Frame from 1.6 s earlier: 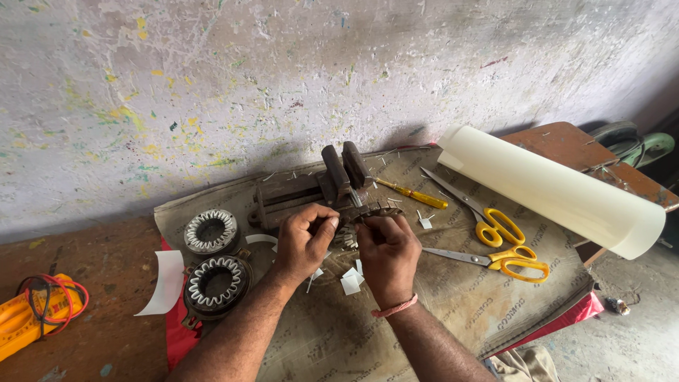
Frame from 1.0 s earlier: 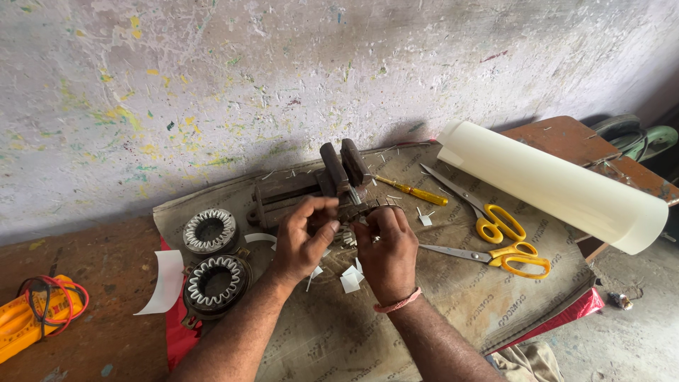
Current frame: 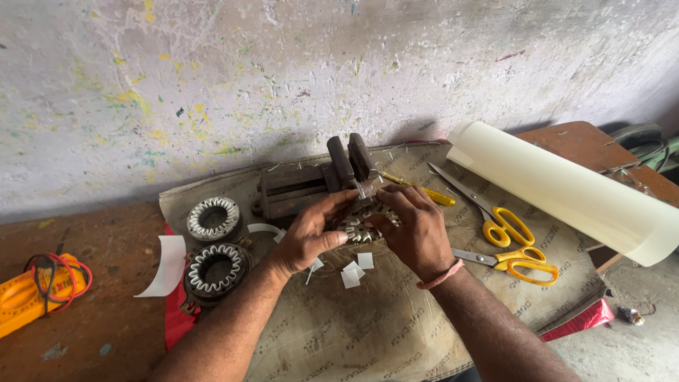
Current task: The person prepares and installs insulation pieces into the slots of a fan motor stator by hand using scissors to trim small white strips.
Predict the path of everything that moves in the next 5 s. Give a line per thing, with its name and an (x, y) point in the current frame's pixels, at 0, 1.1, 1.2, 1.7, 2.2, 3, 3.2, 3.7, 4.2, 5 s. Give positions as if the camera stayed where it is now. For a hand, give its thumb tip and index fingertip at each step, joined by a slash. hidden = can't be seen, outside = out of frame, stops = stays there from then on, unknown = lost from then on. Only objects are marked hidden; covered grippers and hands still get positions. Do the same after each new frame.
small white insulation paper piece: (350, 278) (350, 278) (350, 278) (350, 278) (350, 278) (350, 278) (350, 278) (351, 274) (344, 275) (413, 269)
left hand: (344, 238)/(358, 193) (372, 221)/(364, 187) (371, 218)/(363, 185) (368, 218)/(366, 187) (368, 221)/(361, 175) (352, 230)/(338, 192) (360, 287)/(354, 270) (354, 282)/(344, 274) (347, 275)/(348, 257) (407, 269)/(411, 269)
right hand: (370, 219)/(379, 194) (390, 233)/(397, 195) (391, 233)/(397, 196) (391, 236)/(396, 196) (395, 235)/(397, 195) (426, 210)/(439, 184) (421, 207)/(423, 189) (422, 206)/(425, 192) (423, 207)/(429, 191) (485, 240)/(489, 233)

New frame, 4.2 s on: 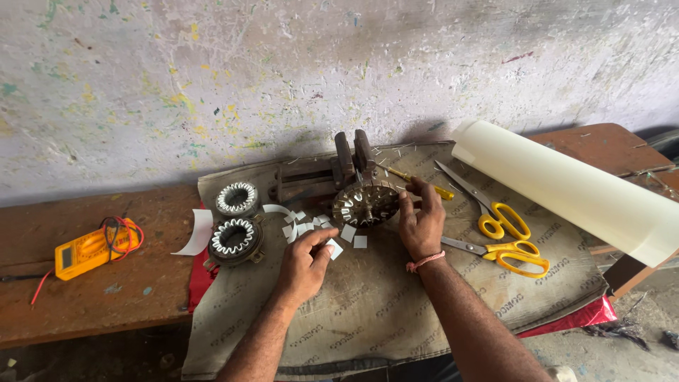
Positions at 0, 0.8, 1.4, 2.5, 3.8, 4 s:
yellow-handled scissors with silver blades: (487, 251) (487, 251) (487, 251) (487, 251) (487, 251) (502, 237)
small white insulation paper piece: (334, 249) (398, 252) stops
left hand: (333, 247)/(335, 232) (390, 248)/(393, 248) (396, 246)/(393, 229) (391, 246)/(393, 231) (388, 251)/(391, 240) (388, 251)/(392, 243)
right hand: (404, 193)/(413, 181) (463, 227)/(466, 220) (406, 250)/(403, 241) (405, 250)/(400, 246) (429, 251)/(422, 247) (475, 230)/(468, 223)

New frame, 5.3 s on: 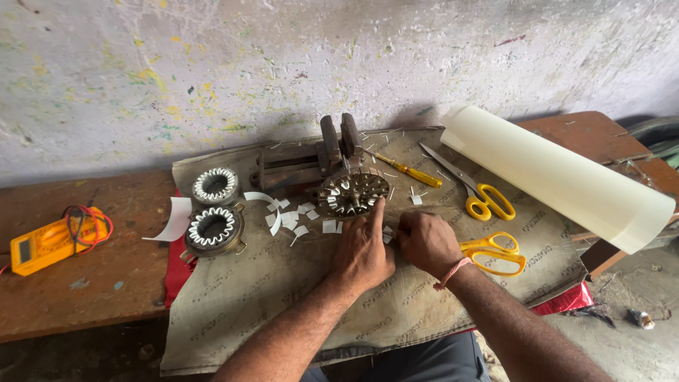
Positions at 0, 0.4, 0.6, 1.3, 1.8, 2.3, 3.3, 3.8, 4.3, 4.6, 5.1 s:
yellow-handled scissors with silver blades: (463, 248) (457, 246) (457, 249) (459, 261) (453, 244) (457, 242) (471, 236) (459, 213) (456, 211) stops
small white insulation paper piece: (387, 235) (387, 232) (388, 233) (388, 234) (384, 225) (384, 226) (385, 226) (385, 227) (329, 179) (330, 171) (336, 175)
left hand: (380, 251)/(375, 197) (381, 249)/(376, 199) (383, 249)/(377, 200) (381, 245)/(375, 201) (390, 256)/(362, 204) (370, 241)/(388, 200) (375, 237)/(384, 206) (378, 235)/(370, 218) (327, 182)/(328, 178) (320, 175)/(326, 171) (332, 173)/(338, 168)
right hand: (398, 233)/(403, 231) (393, 233)/(398, 229) (395, 231)/(399, 229) (399, 234)/(403, 233) (389, 244)/(391, 235) (395, 243)/(386, 229) (414, 243)/(398, 235) (424, 246)/(409, 235) (420, 244)/(409, 233) stops

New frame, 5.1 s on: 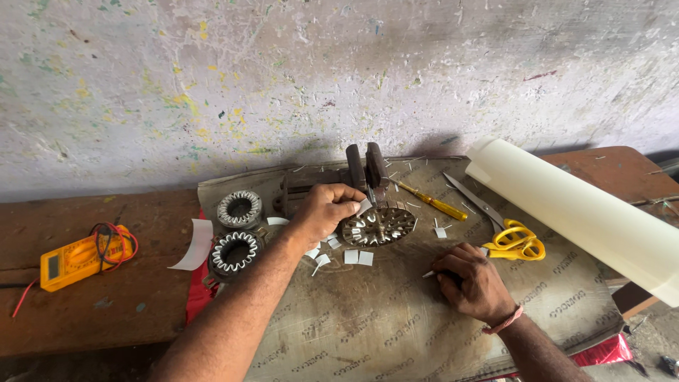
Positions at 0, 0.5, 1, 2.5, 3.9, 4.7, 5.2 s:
small white insulation paper piece: (364, 207) (366, 210) (406, 265) (410, 275) stops
left hand: (360, 206)/(365, 200) (363, 209)/(364, 205) (400, 267)/(396, 273) (402, 274)/(398, 261) (400, 273)/(399, 272) (397, 273)/(397, 276) (389, 276)/(396, 281)
right hand: (444, 280)/(437, 269) (444, 280)/(437, 270) (444, 274)/(442, 261) (418, 275)/(415, 269) (417, 275)/(413, 268) (420, 281)/(411, 272) (430, 288)/(416, 273)

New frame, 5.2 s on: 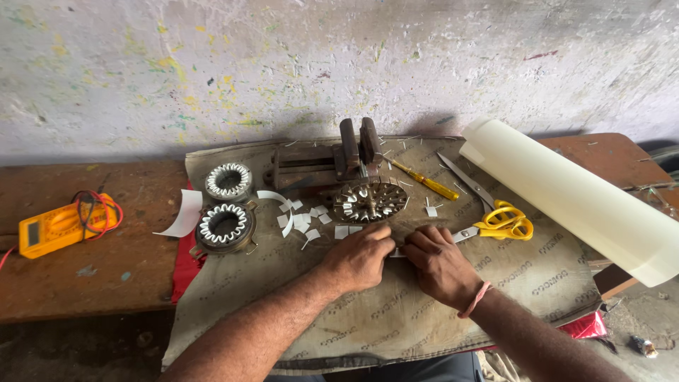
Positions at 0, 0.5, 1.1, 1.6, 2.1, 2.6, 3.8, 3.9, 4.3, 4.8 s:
yellow-handled scissors with silver blades: (473, 231) (484, 234) (474, 262) (473, 264) (478, 272) (481, 270) (468, 271) (470, 273) (490, 248) (473, 243)
small white insulation paper piece: (397, 253) (400, 255) (399, 247) (399, 246) (399, 249) (399, 244) (395, 241) (394, 244) (386, 260) (369, 235)
left hand: (376, 253)/(383, 258) (395, 263)/(390, 257) (401, 265)/(390, 263) (400, 271)/(389, 261) (400, 270)/(390, 264) (406, 279)/(390, 249) (378, 259)/(390, 225) (377, 259)/(391, 227) (391, 306)/(387, 267) (368, 231)/(373, 226)
right hand: (415, 265)/(402, 250) (456, 252)/(446, 244) (426, 248)/(429, 244) (412, 250)/(419, 248) (414, 245)/(420, 245) (431, 240)/(421, 231) (416, 271)/(401, 250) (418, 273)/(402, 253) (437, 247)/(426, 235) (447, 218)/(436, 206)

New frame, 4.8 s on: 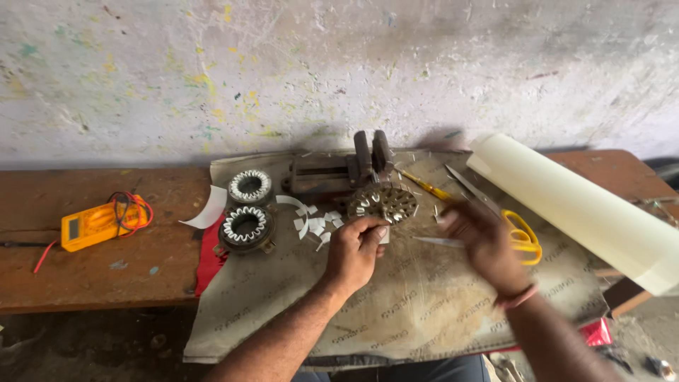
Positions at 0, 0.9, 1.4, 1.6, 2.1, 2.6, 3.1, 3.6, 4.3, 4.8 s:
small white insulation paper piece: (383, 236) (384, 257) (383, 244) (375, 239) (383, 222) (389, 207) (380, 198) (381, 198) (375, 196) (392, 196)
left hand: (383, 231)/(387, 227) (378, 253)/(374, 255) (375, 248)/(369, 250) (373, 245)/(369, 248) (372, 244)/(368, 246) (352, 243)/(349, 244) (352, 248)/(349, 248) (350, 246)/(348, 248) (348, 244)/(345, 247) (384, 209)/(378, 158)
right hand: (456, 220)/(446, 209) (390, 257)/(393, 256) (387, 251)/(388, 246) (378, 256)/(377, 237) (376, 255)/(376, 243) (393, 203)/(395, 203) (390, 198)/(388, 196) (393, 194)/(393, 197) (381, 197)/(396, 200) (422, 218)/(429, 205)

